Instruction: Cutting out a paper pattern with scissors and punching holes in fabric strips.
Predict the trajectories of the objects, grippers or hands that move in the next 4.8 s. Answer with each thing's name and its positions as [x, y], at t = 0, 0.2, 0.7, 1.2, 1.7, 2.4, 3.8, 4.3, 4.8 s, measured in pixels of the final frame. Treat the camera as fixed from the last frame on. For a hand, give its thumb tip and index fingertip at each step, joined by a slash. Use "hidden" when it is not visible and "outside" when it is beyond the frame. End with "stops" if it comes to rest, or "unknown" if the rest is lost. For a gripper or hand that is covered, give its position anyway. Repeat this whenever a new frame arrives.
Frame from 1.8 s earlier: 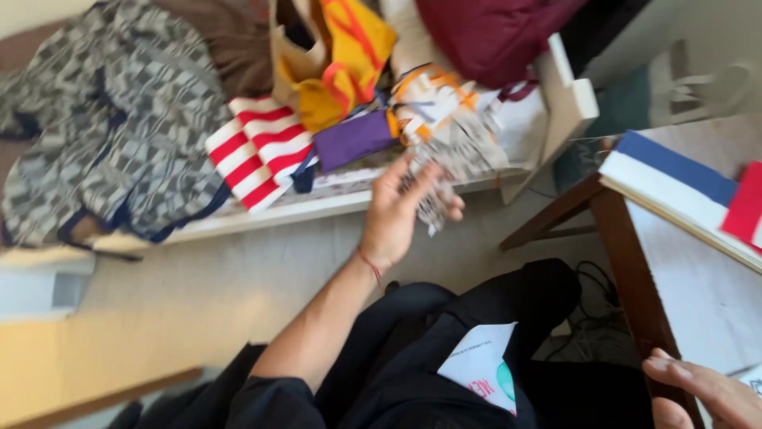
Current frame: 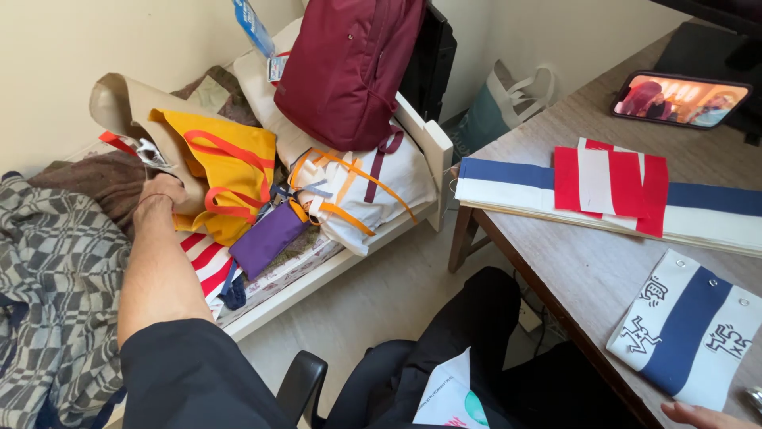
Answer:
left hand: [180, 191]/[179, 191] [182, 185]/[180, 190] [172, 158]/[166, 153] unknown

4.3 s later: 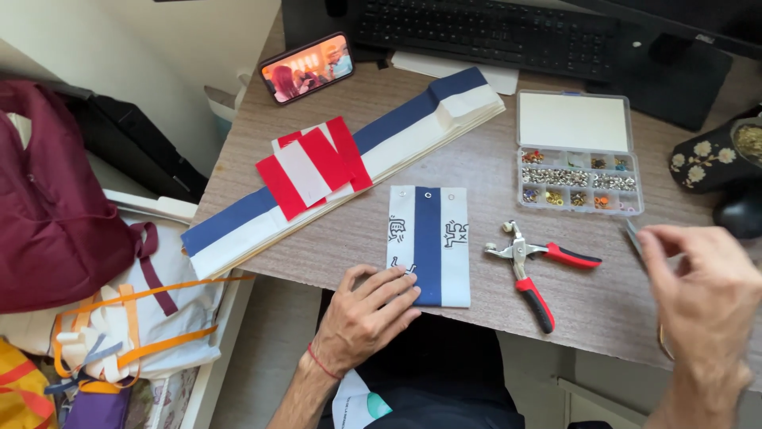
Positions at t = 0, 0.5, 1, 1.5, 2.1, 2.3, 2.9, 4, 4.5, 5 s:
red and white striped fabric piece: [302, 173] [306, 171] [313, 197] [573, 316] [587, 311] [584, 309] [578, 322] [596, 297] [586, 279] [582, 285]
red and white striped fabric piece: [342, 148] [342, 148] [342, 148] [342, 148] [307, 144] [284, 115] [314, 130] [604, 233] stops
left hand: [420, 306]/[418, 292] [289, 172]/[262, 145] [282, 213]/[290, 191] [307, 144]/[273, 134] [277, 129]/[259, 102] [239, 107]/[231, 105] [271, 134]/[250, 119] [411, 300]/[416, 279] [376, 291]/[367, 262] [381, 233]/[379, 206]
right hand: [644, 231]/[649, 230] [435, 324]/[436, 301] [453, 329]/[473, 270] [598, 302]/[618, 292] [620, 296]/[640, 295] [616, 293]/[636, 293] [609, 319]/[611, 307] [624, 281]/[635, 270] [608, 268]/[621, 257] [605, 273]/[619, 259]

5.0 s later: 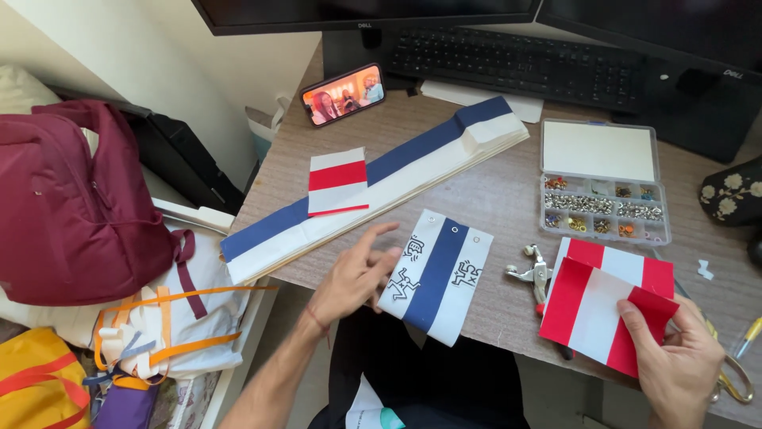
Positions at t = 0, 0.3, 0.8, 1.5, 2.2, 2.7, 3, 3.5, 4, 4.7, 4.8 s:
white and navy fabric pouch with drawn figures: [436, 276] [444, 263] [426, 244] [232, 272] [75, 398] outside [132, 365] [162, 248] [273, 195] [317, 190] [314, 190]
red and white striped fabric piece: [601, 316] [597, 319] [596, 319] [480, 282] [453, 270] [456, 264] [440, 277] stops
red and white striped fabric piece: [619, 261] [615, 265] [614, 264] [480, 225] [445, 222] [445, 216] [438, 230] stops
stack of long navy and white fabric strips: [382, 185] [382, 185] [382, 185] [382, 185] [382, 185] [382, 185] [382, 185] [382, 185] [392, 193] [393, 203] [393, 203]
small white fabric piece with red band: [338, 181] [338, 181] [338, 181] [338, 181] [338, 181] [338, 181] [338, 181] [338, 181] [344, 200] [352, 219] [352, 219]
left hand: [400, 253]/[400, 226] [413, 256]/[428, 232] [391, 249]/[401, 218] [203, 309]/[182, 278] outside outside [123, 409]/[88, 397] [136, 295]/[98, 265] [242, 204]/[244, 167] [302, 197]/[310, 169] [349, 232]/[360, 210]
right hand: [625, 305]/[640, 292] [621, 308]/[633, 298] [620, 308]/[632, 299] [500, 266]/[508, 250] [478, 257]/[492, 223] [476, 249]/[484, 224] [474, 265]/[489, 244] [285, 280]/[276, 236] [296, 299]/[291, 244] [430, 330]/[433, 286] [449, 343]/[448, 297]

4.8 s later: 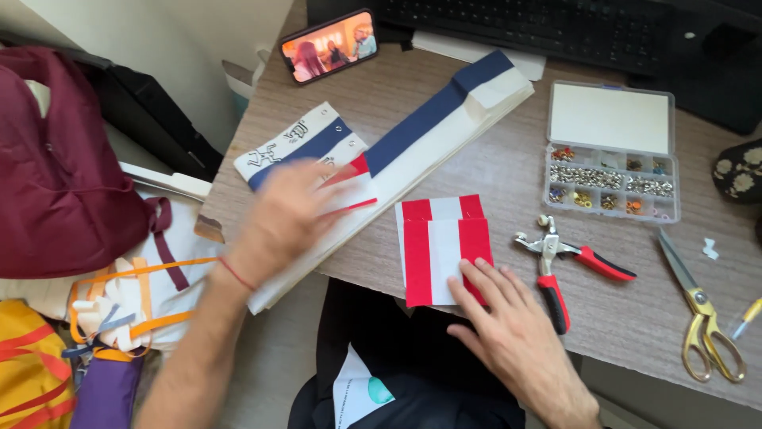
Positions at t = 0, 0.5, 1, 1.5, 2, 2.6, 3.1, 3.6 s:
red and white striped fabric piece: [446, 261] [456, 269] [485, 324] [591, 295] [524, 257] [524, 196] stops
red and white striped fabric piece: [442, 209] [442, 209] [442, 209] [454, 284] [369, 249] [503, 321] [470, 258] [475, 254]
left hand: [344, 209]/[357, 185] [439, 257]/[447, 216] [450, 317]/[449, 284] [458, 327]/[462, 282] [368, 283]/[363, 252] [502, 410]/[490, 318] [449, 243]/[452, 220] [448, 238]/[451, 217]
right hand: [451, 328]/[452, 281] [458, 330]/[461, 289] [511, 327]/[517, 292] [634, 287]/[666, 243] [551, 258]/[574, 218] [530, 306]/[527, 300] [651, 276]/[661, 258] [675, 191]/[661, 189]

